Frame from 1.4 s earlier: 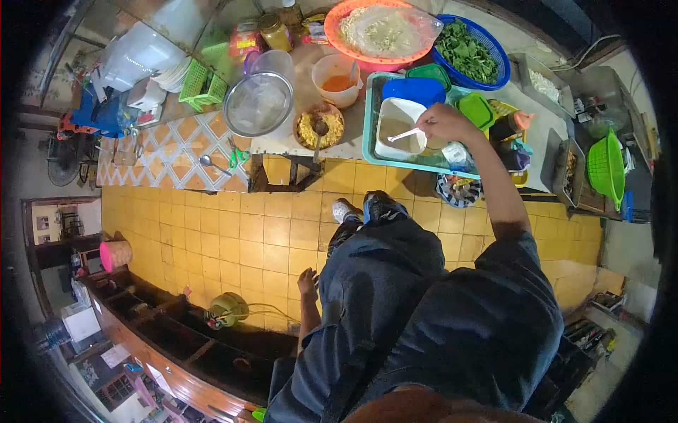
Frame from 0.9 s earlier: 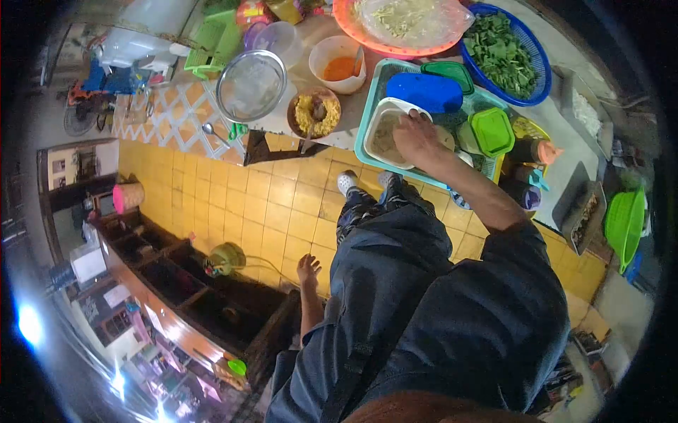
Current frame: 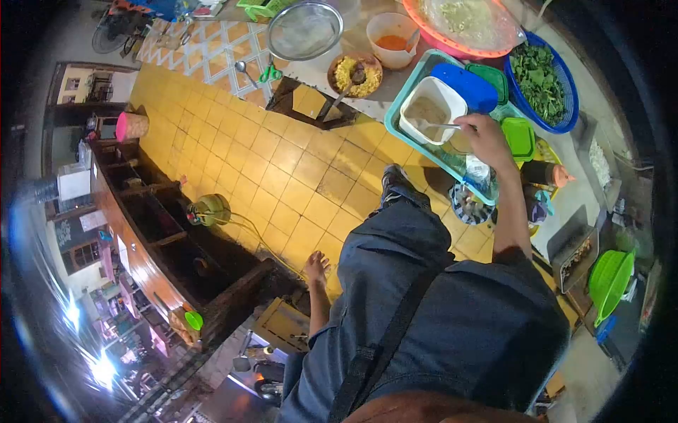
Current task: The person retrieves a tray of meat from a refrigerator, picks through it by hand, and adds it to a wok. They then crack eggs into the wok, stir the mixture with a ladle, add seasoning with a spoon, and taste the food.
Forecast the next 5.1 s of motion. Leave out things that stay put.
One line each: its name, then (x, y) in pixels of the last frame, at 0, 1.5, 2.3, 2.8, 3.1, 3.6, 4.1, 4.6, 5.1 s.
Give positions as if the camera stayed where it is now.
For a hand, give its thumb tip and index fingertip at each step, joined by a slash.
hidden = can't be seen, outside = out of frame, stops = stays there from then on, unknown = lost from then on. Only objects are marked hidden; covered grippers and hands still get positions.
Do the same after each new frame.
small white seasoning spoon: (436, 126) (244, 419) (209, 278) (423, 136) (446, 108) hidden hidden hidden hidden
long-handled metal ladle: hidden (279, 383) (279, 383) (279, 383) (279, 383) (279, 383) (276, 384) (265, 386) (271, 395)
left hand: (318, 251)/(318, 251) (398, 308)/(396, 305) (348, 355)/(353, 357) (296, 324)/(300, 326) (287, 319)/(289, 316) outside outside outside outside
right hand: (464, 126)/(458, 123) (238, 409)/(237, 410) (224, 281)/(222, 276) (414, 156)/(426, 143) (406, 135)/(415, 127) (249, 369)/(244, 371) (287, 378)/(278, 376) (269, 373)/(264, 374) (268, 386)/(265, 385)

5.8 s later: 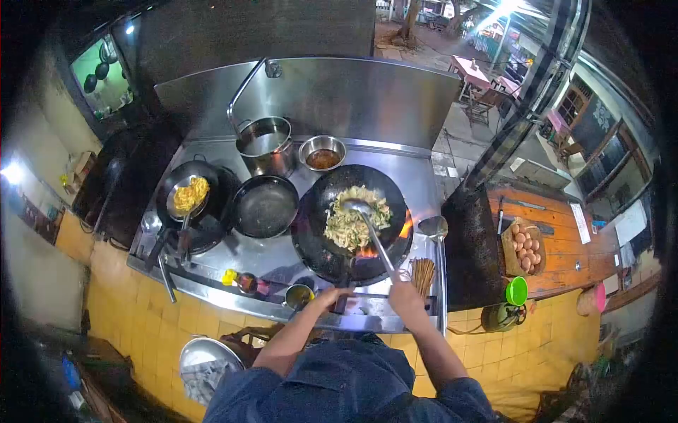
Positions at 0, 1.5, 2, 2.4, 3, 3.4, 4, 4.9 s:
long-handled metal ladle: (378, 244) (385, 280) (388, 279) (389, 268) (377, 245) (369, 256) (379, 256) (380, 275)
large black wok: (356, 211) (354, 235) (354, 230) (356, 230) (354, 212) (352, 211) (354, 210) (351, 229)
left hand: (354, 291)/(355, 294) (371, 317)/(370, 324) (361, 299)/(361, 305) (362, 313)/(360, 321) (356, 292)/(354, 293) (353, 290)/(351, 293) (353, 289)/(353, 294) (372, 314)/(371, 321)
right hand: (400, 290)/(403, 276) (422, 325)/(423, 306) (421, 320)/(417, 306) (426, 312)/(424, 297) (400, 291)/(402, 273) (387, 287)/(381, 286) (411, 299)/(414, 281) (422, 321)/(421, 300)

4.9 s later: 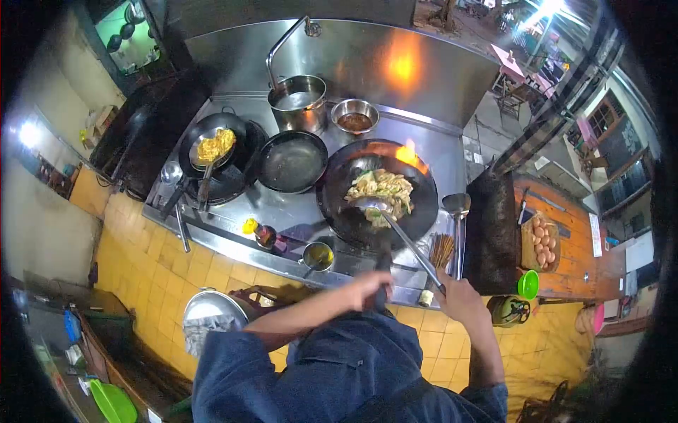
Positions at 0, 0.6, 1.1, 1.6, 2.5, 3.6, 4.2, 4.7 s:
long-handled metal ladle: (406, 240) (413, 203) (401, 216) (393, 221) (411, 237) (406, 208) (392, 213) (386, 224)
large black wok: (378, 192) (380, 178) (378, 176) (374, 182) (387, 204) (383, 182) (374, 175) (365, 187)
left hand: (392, 279)/(390, 286) (378, 255)/(377, 256) (377, 254)/(373, 256) (384, 251)/(381, 257) (390, 300)/(387, 306) (381, 257)/(378, 261) (377, 256)/(374, 258) (383, 257)/(380, 262)
right hand: (441, 293)/(442, 271) (427, 264)/(434, 244) (405, 257)/(406, 251) (421, 269)/(423, 253) (436, 293)/(440, 273) (419, 267)/(428, 247) (405, 261)/(407, 253) (412, 275)/(420, 255)

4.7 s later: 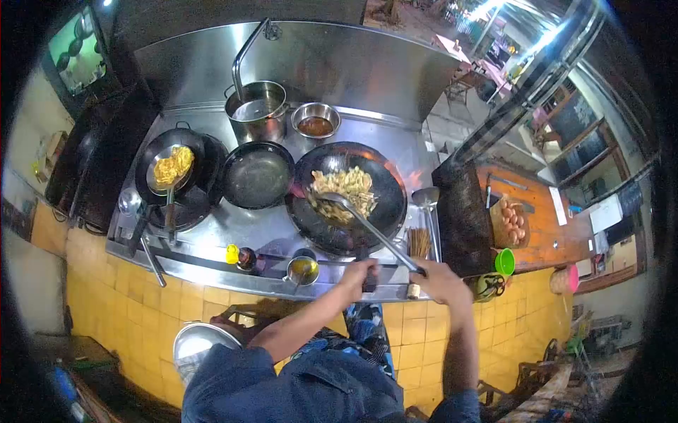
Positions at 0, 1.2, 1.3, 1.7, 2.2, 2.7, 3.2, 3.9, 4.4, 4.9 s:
long-handled metal ladle: (374, 231) (397, 232) (405, 225) (383, 214) (383, 211) (384, 227) (385, 238) (388, 246) (391, 235) (396, 267)
large black wok: (349, 197) (353, 197) (353, 201) (348, 181) stops
left hand: (372, 262)/(370, 267) (375, 288)/(373, 293) (378, 300)/(374, 306) (362, 260)/(359, 263) (354, 261)/(351, 266) (354, 261)/(347, 267) (353, 273)/(342, 271) (342, 311)/(335, 307) (353, 316)/(349, 314) (388, 302)/(388, 309)
right hand: (409, 275)/(411, 255) (430, 279)/(430, 266) (438, 282)/(440, 264) (403, 259)/(406, 244) (397, 247)/(400, 243) (393, 264)/(392, 271) (392, 283)/(391, 288) (396, 294)/(391, 294) (397, 296)/(393, 294) (401, 322)/(414, 304)

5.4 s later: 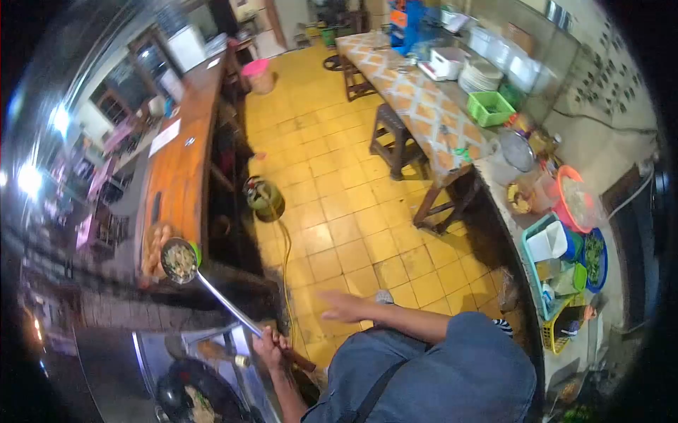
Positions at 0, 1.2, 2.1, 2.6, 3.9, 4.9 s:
long-handled metal ladle: (228, 305) (390, 112) (432, 92) (437, 98) stops
metal tablespoon: hidden (447, 143) (488, 105) (471, 100) (481, 106) (488, 117)
left hand: (267, 328)/(265, 330) (375, 130)/(374, 132) (397, 87)/(398, 89) (395, 87)/(400, 89) (399, 88)/(404, 89) (404, 88)/(408, 90)
right hand: (323, 314)/(320, 290) (453, 151)/(454, 153) (494, 111)/(494, 111) (472, 103)/(473, 104) (485, 109)/(484, 112) (492, 119)/(489, 124)

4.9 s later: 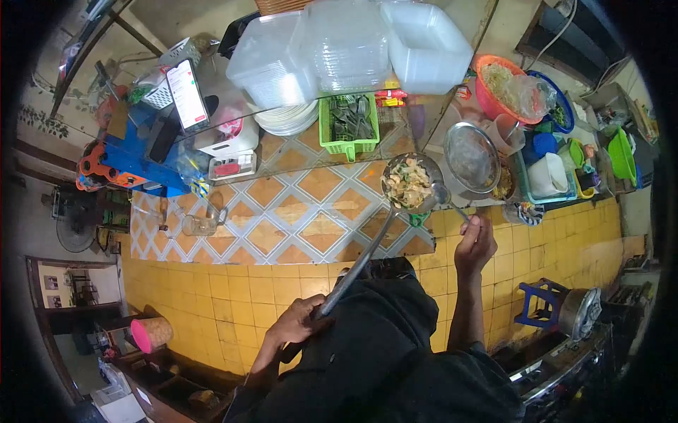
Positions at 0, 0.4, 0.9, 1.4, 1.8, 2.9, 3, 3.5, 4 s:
long-handled metal ladle: (366, 255) (367, 256) (370, 257) (372, 258) (372, 257) (362, 264) (360, 264) (352, 266) (348, 256)
metal tablespoon: (453, 205) (444, 208) (453, 201) (447, 211) (465, 211) (505, 233) (509, 255) (518, 341) (530, 325)
left hand: (332, 321)/(332, 310) (331, 321)/(330, 312) (333, 321)/(331, 312) (335, 322)/(333, 312) (335, 324)/(333, 314) (320, 329)/(322, 323) (318, 329)/(321, 322) (317, 327)/(322, 319) (318, 323)/(320, 309)
right hand: (477, 218)/(471, 218) (464, 214)/(459, 210) (485, 211)/(472, 209) (470, 216)/(462, 221) (501, 218)/(488, 221) (574, 226)/(557, 226) (584, 235)/(565, 236) (615, 286)/(588, 283) (618, 274)/(590, 270)

